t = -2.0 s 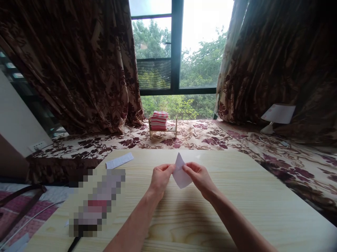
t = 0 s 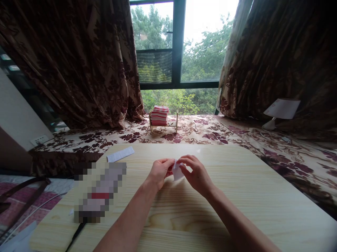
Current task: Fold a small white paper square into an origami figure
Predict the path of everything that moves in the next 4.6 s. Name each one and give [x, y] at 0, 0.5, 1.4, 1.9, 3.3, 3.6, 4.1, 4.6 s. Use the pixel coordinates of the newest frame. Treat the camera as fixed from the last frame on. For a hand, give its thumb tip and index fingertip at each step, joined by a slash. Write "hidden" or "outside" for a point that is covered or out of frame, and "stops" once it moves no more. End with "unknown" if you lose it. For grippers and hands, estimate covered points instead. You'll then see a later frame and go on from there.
small white folded paper: [178, 172] [178, 173] [181, 171] [179, 173] [178, 168] [183, 166] [185, 170] [184, 170]
left hand: [178, 160]/[177, 163] [179, 162]/[180, 163] [180, 164]/[181, 162] [179, 161]/[178, 165] [176, 158]/[176, 161] [181, 161]/[184, 164] [184, 163]/[186, 170] [182, 163]/[184, 166]
right hand: [182, 166]/[176, 164] [183, 166]/[176, 163] [181, 160]/[180, 166] [179, 163]/[178, 167] [185, 158]/[183, 161] stops

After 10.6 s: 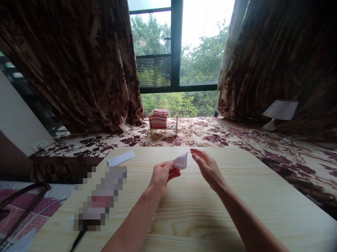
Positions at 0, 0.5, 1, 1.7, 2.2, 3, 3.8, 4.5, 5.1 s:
small white folded paper: [181, 161] [185, 162] [184, 161] [184, 161] [184, 162] [187, 162] [188, 167] [190, 167] [182, 159]
left hand: [175, 162]/[178, 164] [181, 164]/[182, 164] [182, 164]/[183, 164] [182, 166]/[185, 166] [183, 163]/[184, 167] [185, 165]/[186, 167] [186, 168]/[189, 171] [186, 168]/[188, 172] [181, 163]/[181, 167]
right hand: [191, 156]/[187, 152] [186, 158]/[182, 162] [186, 159]/[186, 162] [186, 160]/[186, 162] [187, 158]/[186, 159] [184, 162]/[184, 165] [184, 163]/[184, 167] [193, 154]/[192, 156] [185, 160]/[183, 165]

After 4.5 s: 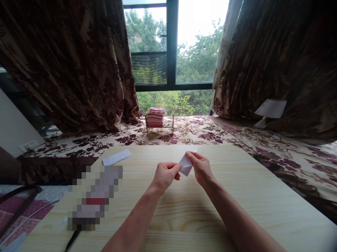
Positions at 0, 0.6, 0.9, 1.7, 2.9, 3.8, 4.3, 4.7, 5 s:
small white folded paper: [185, 165] [177, 157] [179, 157] [181, 156] [176, 167] [177, 170] [176, 168] stops
left hand: [181, 166]/[184, 169] [176, 161]/[176, 165] [178, 162]/[177, 168] [177, 164]/[177, 167] [173, 164]/[173, 171] [174, 164]/[175, 169] [175, 164]/[176, 165] stops
right hand: [188, 151]/[187, 153] [180, 158]/[178, 162] [181, 156]/[180, 164] [183, 156]/[181, 162] [175, 164]/[172, 164] [181, 168]/[174, 167] [180, 157]/[175, 161] [177, 162]/[175, 166] [178, 161]/[176, 164]

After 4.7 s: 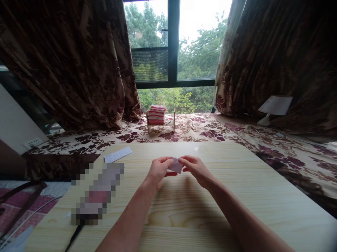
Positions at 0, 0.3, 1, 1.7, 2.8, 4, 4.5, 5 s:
right hand: [179, 158]/[176, 163] [179, 158]/[178, 161] [177, 159]/[176, 160] [178, 161]/[176, 161] [180, 163]/[172, 161] [183, 157]/[178, 154] [182, 158]/[178, 154] [181, 158]/[177, 157]

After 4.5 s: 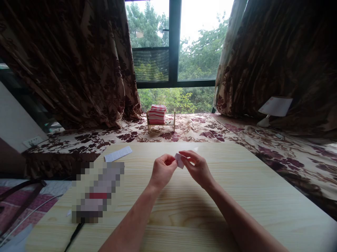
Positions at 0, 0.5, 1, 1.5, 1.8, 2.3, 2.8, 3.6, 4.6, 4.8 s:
right hand: [182, 157]/[178, 153] [181, 158]/[177, 157] [179, 159]/[178, 162] [183, 155]/[180, 158] [183, 155]/[180, 156] [182, 156]/[180, 157] [181, 157]/[179, 158] [183, 155]/[181, 162] [183, 155]/[183, 162] [185, 153]/[183, 160]

